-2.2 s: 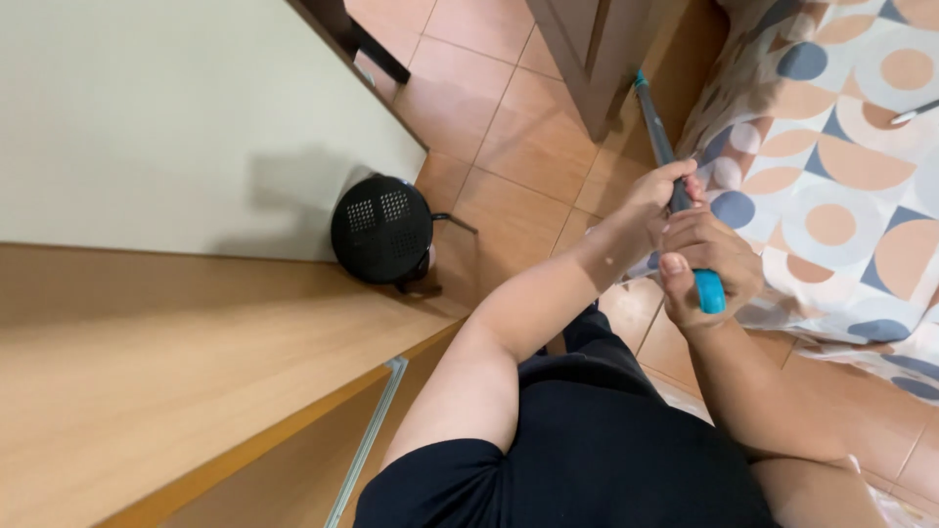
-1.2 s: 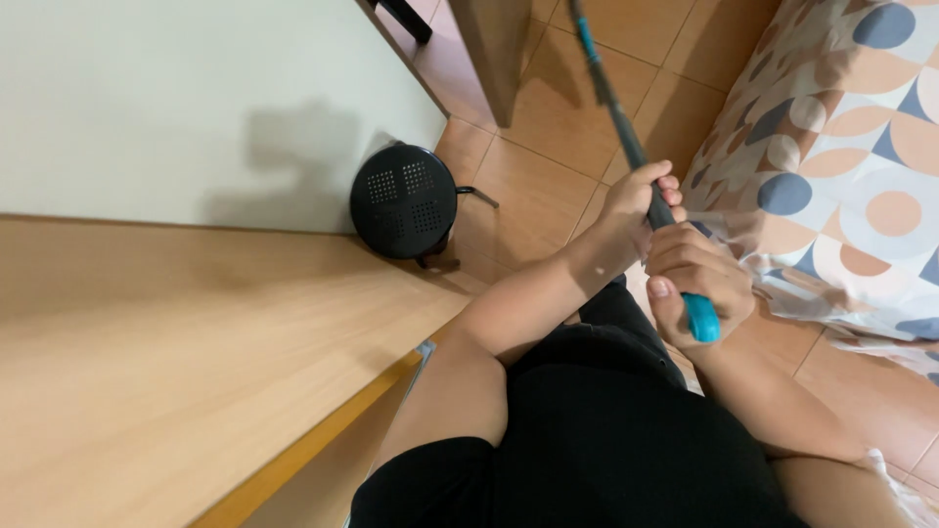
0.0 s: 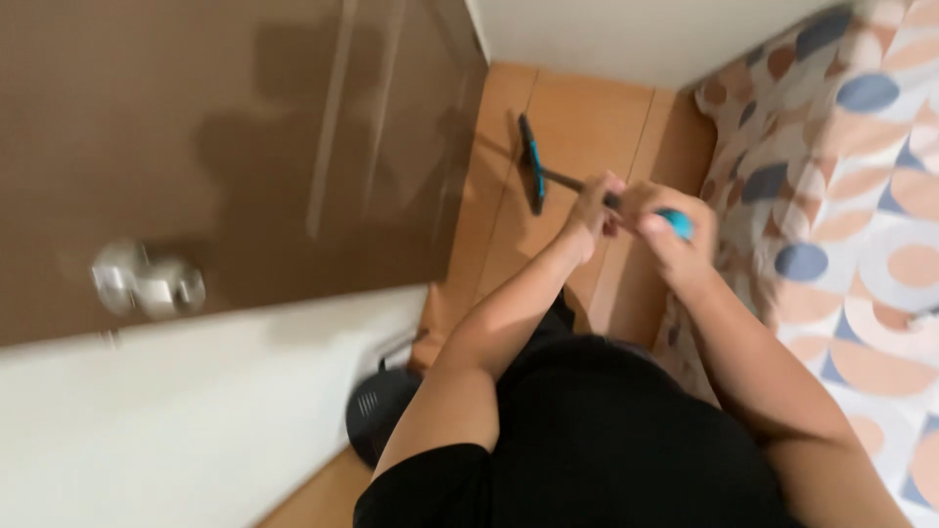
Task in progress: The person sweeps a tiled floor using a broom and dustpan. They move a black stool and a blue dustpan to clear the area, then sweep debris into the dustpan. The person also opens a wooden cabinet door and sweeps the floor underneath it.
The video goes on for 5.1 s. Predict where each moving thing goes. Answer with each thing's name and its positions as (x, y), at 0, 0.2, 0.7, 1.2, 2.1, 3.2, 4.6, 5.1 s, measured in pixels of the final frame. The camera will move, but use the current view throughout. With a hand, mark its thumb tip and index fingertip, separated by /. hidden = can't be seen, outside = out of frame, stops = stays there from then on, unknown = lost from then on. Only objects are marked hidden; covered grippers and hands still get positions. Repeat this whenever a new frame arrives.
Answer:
gray and teal broom: (590, 189) (671, 123) (865, 2) outside outside (843, 187) (659, 213) (697, 340)
left hand: (608, 176)/(621, 188) (708, 129)/(714, 160) (825, 76)/(841, 65) (852, 76)/(868, 73) (908, 233)/(920, 242) outside (777, 159)/(809, 173) (715, 284)/(724, 306)
right hand: (648, 221)/(645, 227) (826, 147)/(777, 171) outside outside outside (891, 145)/(852, 182) (665, 182)/(656, 176) (675, 277)/(668, 270)

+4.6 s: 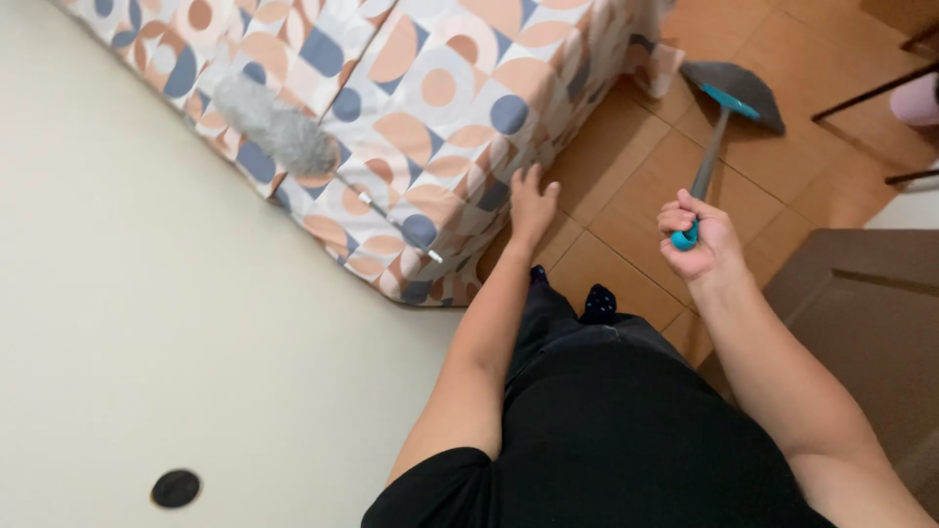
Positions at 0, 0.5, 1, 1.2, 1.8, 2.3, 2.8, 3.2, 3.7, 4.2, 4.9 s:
gray and teal broom: (710, 158) (735, 8) outside outside outside outside outside outside outside outside outside
left hand: (553, 184)/(532, 164) (660, 81)/(657, 58) outside outside outside outside outside outside outside outside outside
right hand: (683, 190)/(686, 200) (718, 88)/(717, 100) outside outside outside outside outside outside outside outside outside

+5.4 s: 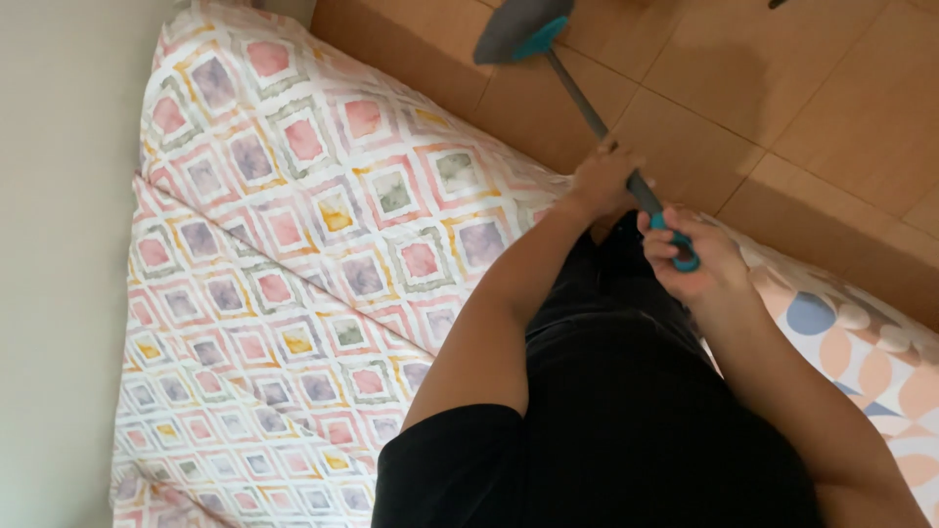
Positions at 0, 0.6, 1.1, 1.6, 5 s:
gray and teal broom: (600, 129) (553, 134) (713, 145) (726, 153) outside
left hand: (647, 183)/(639, 164) (605, 148)/(587, 143) (733, 185)/(751, 162) (745, 183)/(741, 164) outside
right hand: (670, 208)/(666, 209) (633, 188)/(639, 178) (842, 208)/(842, 214) outside outside

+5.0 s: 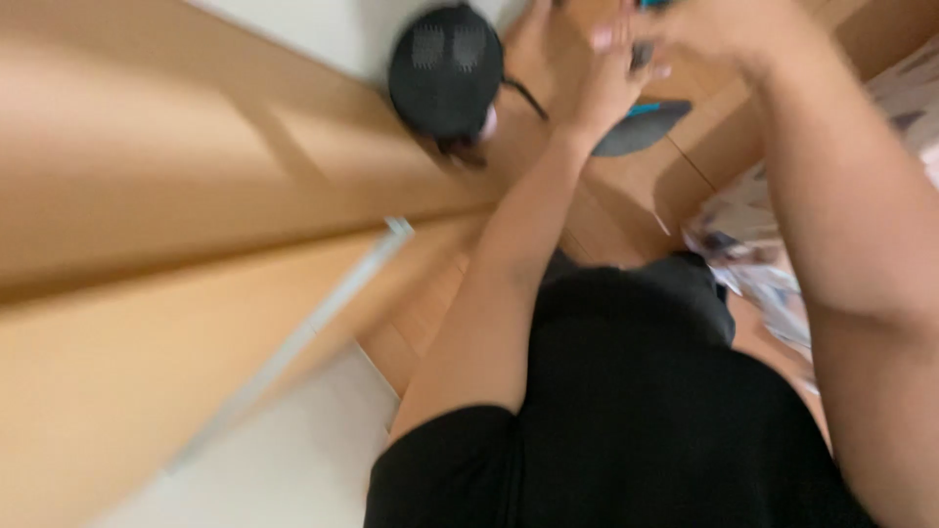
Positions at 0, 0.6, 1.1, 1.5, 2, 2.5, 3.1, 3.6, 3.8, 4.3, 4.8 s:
gray and teal broom: (641, 62) (612, 159) (552, 141) (540, 150) (527, 111) (496, 148) (471, 175) (485, 162) (475, 188) (542, 149) (882, 20)
left hand: (673, 58)/(661, 32) (666, 191)/(676, 183) (582, 153)/(578, 154) (581, 191)/(577, 192) (566, 150)/(561, 154) (532, 191)/(530, 158) (523, 166)/(566, 186) (524, 211)/(521, 163) (526, 214)/(522, 169) (595, 198)/(575, 133) outside/(876, 83)
right hand: (590, 6)/(618, 2) (602, 259)/(607, 249) (522, 179)/(530, 181) (508, 282)/(538, 286) (510, 226)/(530, 238) (464, 226)/(479, 237) (457, 248)/(469, 255) (480, 214)/(496, 202) (469, 238)/(485, 228) (547, 197)/(553, 194) outside

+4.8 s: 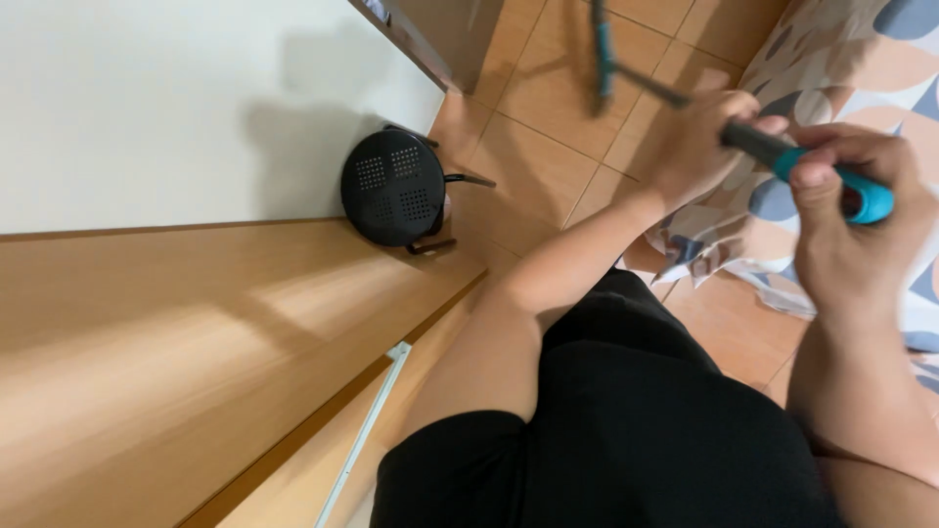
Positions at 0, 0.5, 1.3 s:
gray and teal broom: (704, 117) (675, 45) outside
left hand: (772, 116)/(730, 139) (701, 58)/(683, 67) outside
right hand: (814, 178)/(819, 179) (752, 8)/(748, 24) outside

